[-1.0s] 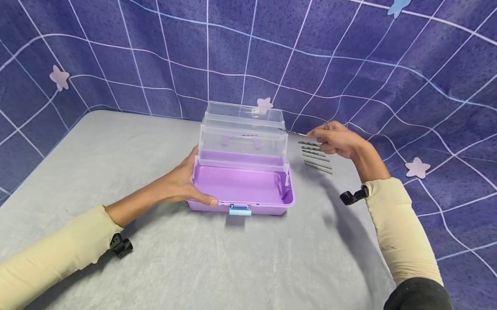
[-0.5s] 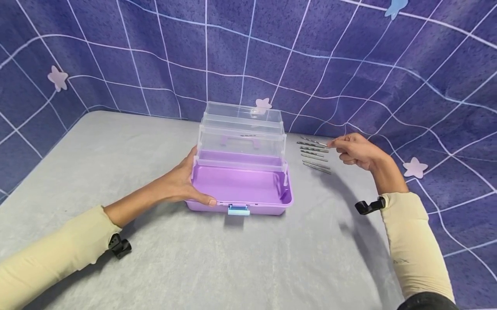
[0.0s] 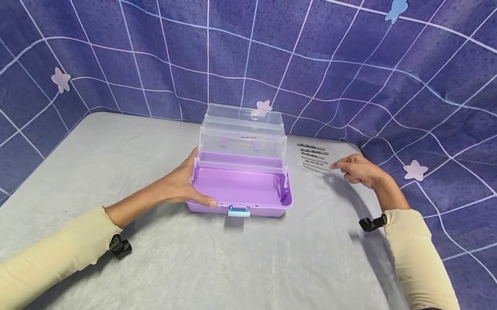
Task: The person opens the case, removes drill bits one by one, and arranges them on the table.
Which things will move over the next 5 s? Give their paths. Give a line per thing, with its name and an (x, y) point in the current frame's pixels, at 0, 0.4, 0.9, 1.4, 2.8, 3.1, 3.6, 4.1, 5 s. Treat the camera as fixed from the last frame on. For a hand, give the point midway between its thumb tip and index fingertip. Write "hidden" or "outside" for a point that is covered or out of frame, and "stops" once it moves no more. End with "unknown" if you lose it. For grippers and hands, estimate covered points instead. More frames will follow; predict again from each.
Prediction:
metal twist drill bit: (318, 164) (317, 171) stops
metal twist drill bit: (252, 139) (252, 139) (252, 139) (252, 139) (252, 139) (252, 139) (252, 139) (252, 139) (260, 127)
right hand: (326, 168) (324, 175) (324, 179) (325, 176) (302, 144) (283, 131) (263, 132) (261, 134) (269, 126)

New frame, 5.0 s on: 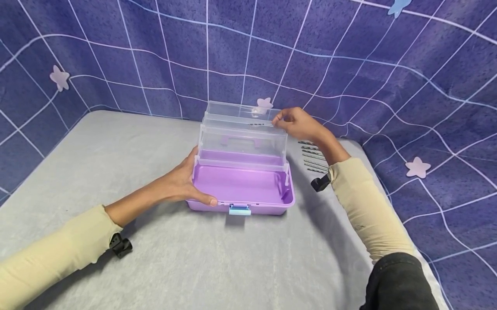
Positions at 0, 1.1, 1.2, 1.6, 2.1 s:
metal twist drill bit: (261, 125) (314, 138) (316, 143) (320, 162) (321, 176)
right hand: (269, 124) (321, 142) (323, 146) (327, 165) (328, 176)

